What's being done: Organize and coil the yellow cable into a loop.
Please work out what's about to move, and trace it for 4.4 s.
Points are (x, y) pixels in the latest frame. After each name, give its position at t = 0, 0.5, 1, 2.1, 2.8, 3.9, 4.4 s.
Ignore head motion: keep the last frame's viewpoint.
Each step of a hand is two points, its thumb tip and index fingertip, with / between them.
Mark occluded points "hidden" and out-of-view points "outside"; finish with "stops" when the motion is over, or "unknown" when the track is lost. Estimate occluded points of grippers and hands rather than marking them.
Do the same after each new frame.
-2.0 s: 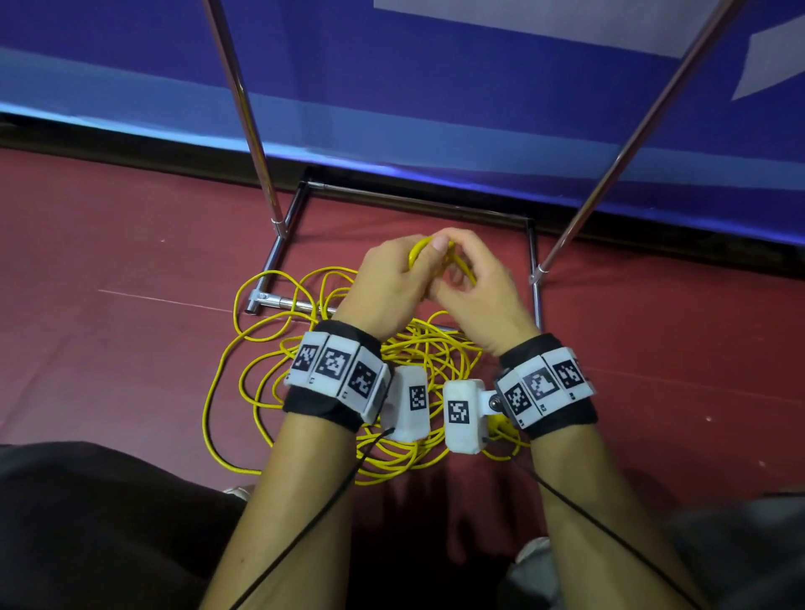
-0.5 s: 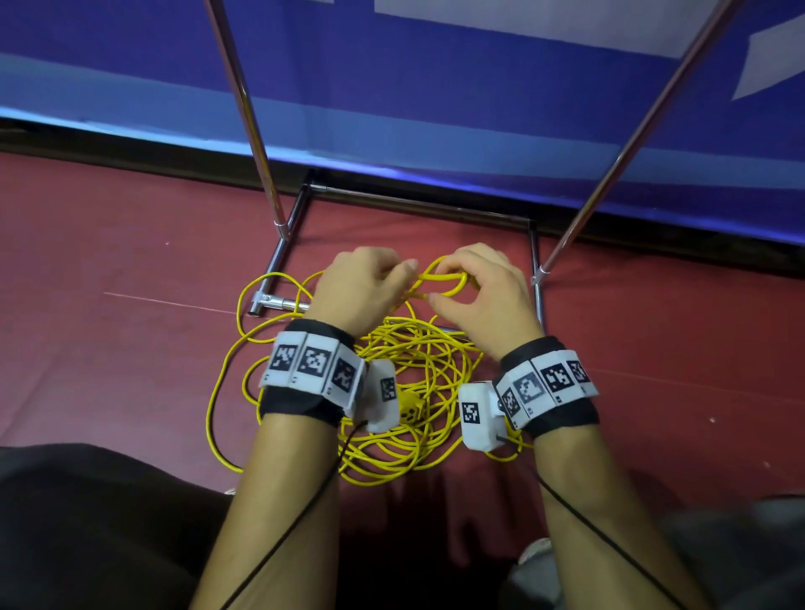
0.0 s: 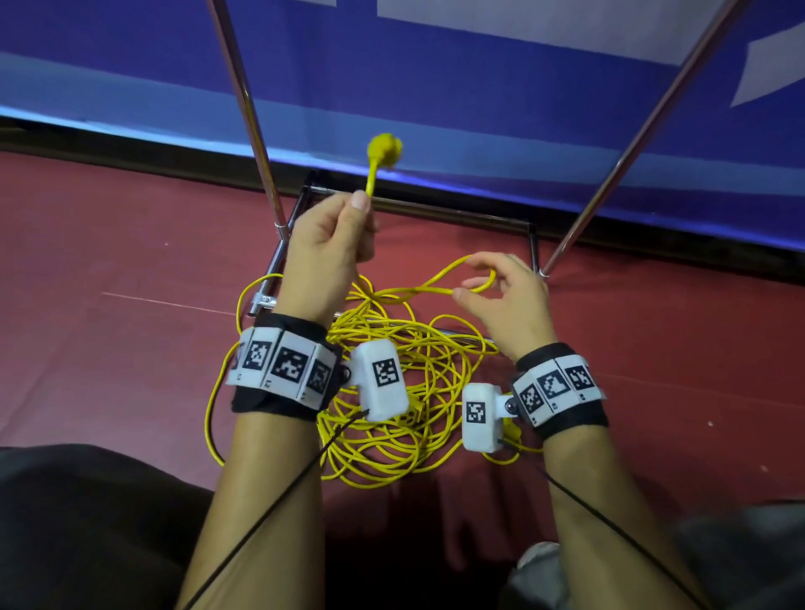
yellow cable: (409, 346) (418, 352) (416, 353) (434, 354) (407, 407) (428, 367) (447, 380)
left hand: (362, 195)/(373, 228) (408, 272)/(406, 279) (425, 256)/(407, 270) (418, 228)/(407, 258) (445, 86)/(451, 133) (391, 158)/(387, 208) (467, 193)/(429, 238)
right hand: (454, 294)/(463, 264) (480, 276)/(446, 243) (469, 265)/(456, 249) (547, 224)/(528, 216) (475, 237)/(459, 216) (490, 201)/(488, 209) (469, 204)/(477, 214)

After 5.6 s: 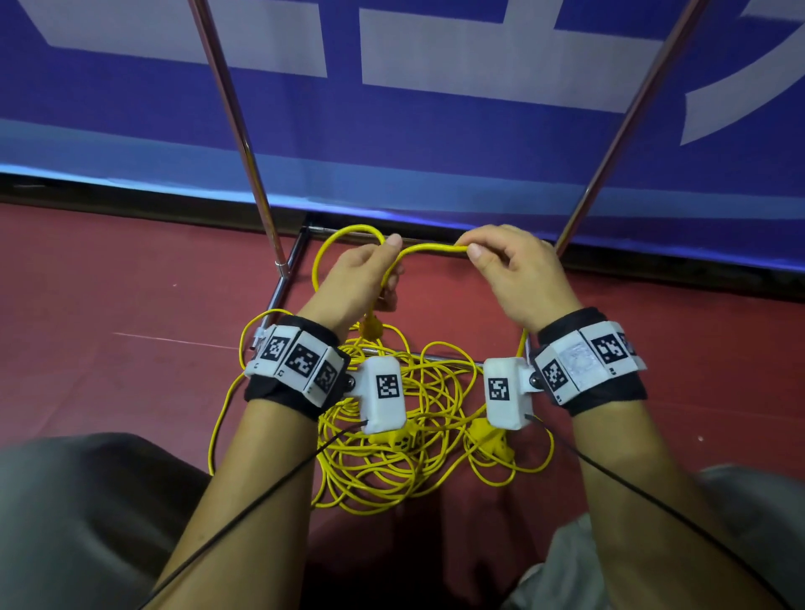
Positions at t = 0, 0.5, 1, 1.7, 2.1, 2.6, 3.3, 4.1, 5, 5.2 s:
yellow cable: (418, 402) (434, 407) (428, 403) (432, 400) (406, 411) (421, 404) (398, 399) (406, 401) (415, 399) (417, 396)
left hand: (397, 237)/(402, 271) (427, 238)/(415, 302) (407, 231)/(389, 269) (410, 215)/(391, 278) (383, 187)/(366, 228) (433, 257)/(408, 312) (368, 240)/(361, 291) (379, 252)/(375, 295) (384, 257)/(388, 295) (408, 264)/(407, 299)
right hand: (474, 247)/(458, 242) (438, 257)/(412, 251) (430, 262)/(432, 260) (431, 266)/(443, 272) (447, 275)/(444, 261) (437, 284)/(437, 292) (462, 285)/(465, 298) (459, 275)/(449, 295) (438, 322)/(430, 320) (415, 303)/(405, 296)

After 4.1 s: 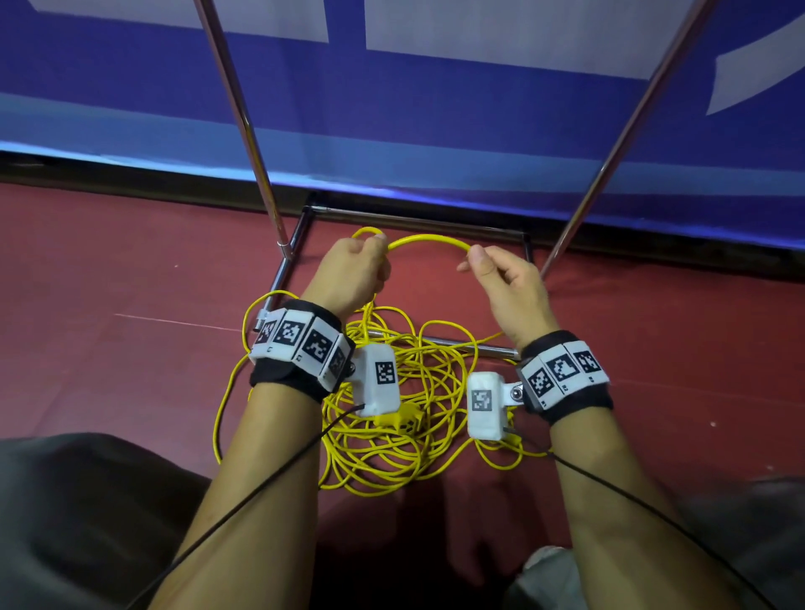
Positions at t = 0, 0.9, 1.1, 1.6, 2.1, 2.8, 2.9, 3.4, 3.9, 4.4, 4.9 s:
yellow cable: (413, 384) (422, 382) (424, 379) (433, 379) (419, 350) (414, 346) (409, 337) (410, 376) (409, 378) (426, 379) (417, 379)
left hand: (384, 227)/(380, 273) (390, 232)/(394, 273) (416, 239)/(414, 277) (403, 223)/(399, 266) (420, 218)/(407, 281) (422, 212)/(404, 269) (406, 193)/(384, 255) (394, 224)/(391, 279) (371, 210)/(353, 246) (421, 222)/(387, 272) (416, 236)/(386, 268)
right hand: (469, 252)/(458, 273) (447, 302)/(438, 300) (422, 282)/(413, 274) (466, 273)/(465, 286) (440, 256)/(444, 284) (436, 240)/(447, 259) (442, 246)/(448, 274) (458, 242)/(458, 251) (461, 284)/(459, 306) (436, 253)/(449, 274) (453, 259)/(457, 285)

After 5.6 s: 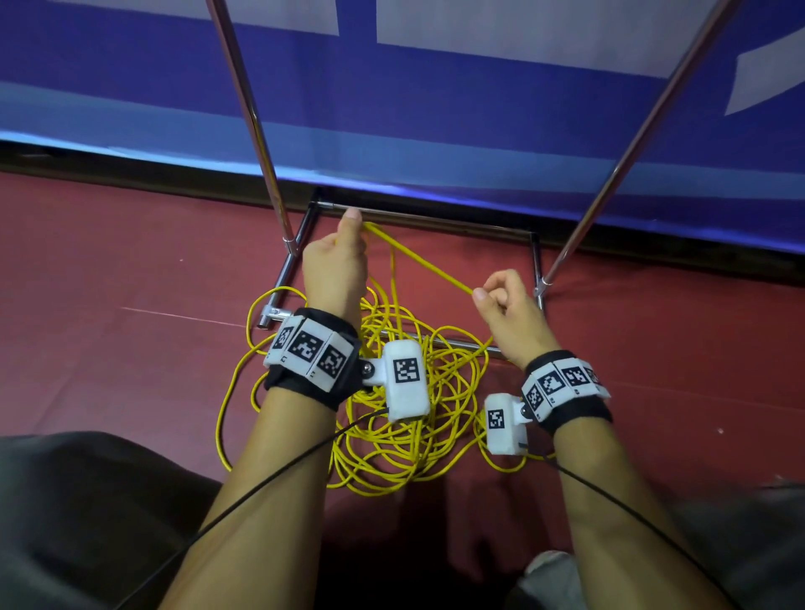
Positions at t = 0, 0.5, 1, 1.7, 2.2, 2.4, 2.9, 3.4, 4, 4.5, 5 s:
yellow cable: (409, 337) (440, 380) (421, 379) (423, 377) (440, 362) (416, 372) (428, 369) (429, 371) (439, 371) (434, 368) (423, 366)
left hand: (354, 209)/(349, 253) (431, 227)/(431, 269) (393, 216)/(383, 259) (400, 226)/(384, 264) (400, 192)/(377, 254) (373, 207)/(359, 256) (424, 230)/(415, 286) (392, 213)/(369, 265) (392, 200)/(363, 263) (410, 205)/(389, 258) (326, 197)/(322, 243)
right hand: (477, 290)/(484, 296) (441, 272)/(438, 260) (475, 269)/(475, 281) (469, 280)/(464, 303) (442, 268)/(453, 296) (461, 279)/(463, 300) (438, 276)/(443, 286) (458, 280)/(459, 297) (438, 302)/(446, 324) (517, 203)/(518, 234) (483, 307)/(487, 311)

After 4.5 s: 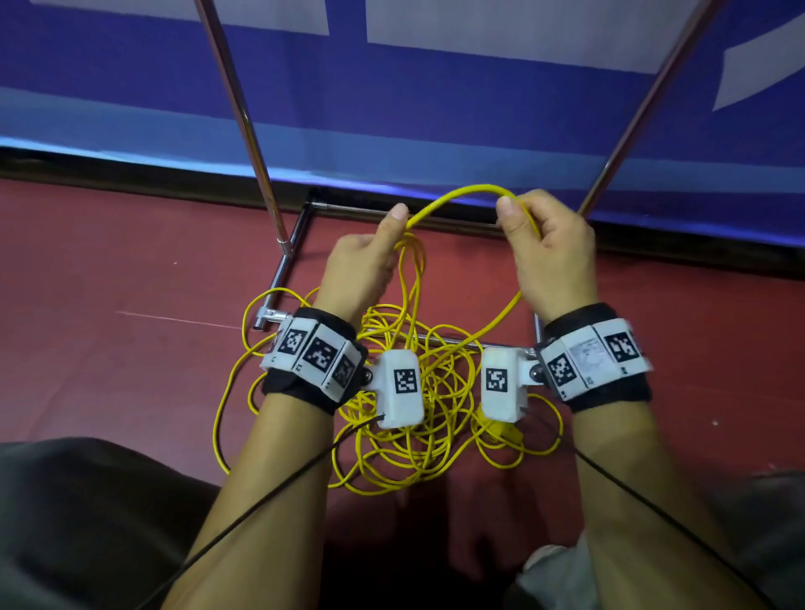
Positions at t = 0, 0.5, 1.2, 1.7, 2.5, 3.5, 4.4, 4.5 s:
yellow cable: (428, 365) (417, 364) (419, 343) (419, 363) (423, 363) (418, 371) (422, 373) (426, 374)
left hand: (401, 203)/(382, 256) (318, 197)/(314, 243) (417, 214)/(425, 266) (376, 203)/(347, 246) (389, 217)/(371, 258) (415, 231)/(383, 272) (366, 218)/(360, 268) (393, 230)/(389, 272)
right hand: (507, 200)/(509, 231) (476, 304)/(481, 308) (436, 255)/(455, 243) (479, 277)/(477, 282) (455, 296)/(455, 300) (468, 251)/(470, 260) (447, 308)/(442, 309) (425, 309)/(418, 308)

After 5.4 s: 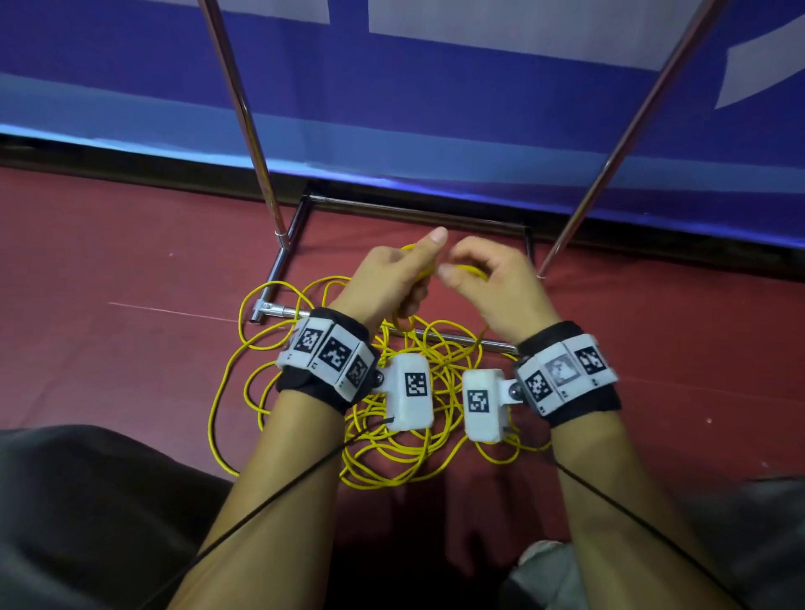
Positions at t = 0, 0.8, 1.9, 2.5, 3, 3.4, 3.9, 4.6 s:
yellow cable: (415, 346) (413, 345) (430, 349) (421, 356) (409, 362) (424, 358) (427, 340) (427, 354)
left hand: (441, 231)/(425, 279) (396, 206)/(395, 268) (397, 203)/(365, 251) (416, 222)/(395, 267) (332, 198)/(336, 247) (379, 208)/(390, 247) (447, 227)/(442, 258) (416, 216)/(391, 242)
right hand: (439, 263)/(443, 267) (459, 256)/(463, 262) (436, 309)/(439, 307) (457, 251)/(452, 251) (486, 283)/(489, 278) (437, 298)/(422, 292) (442, 241)/(470, 254) (472, 239)/(467, 257)

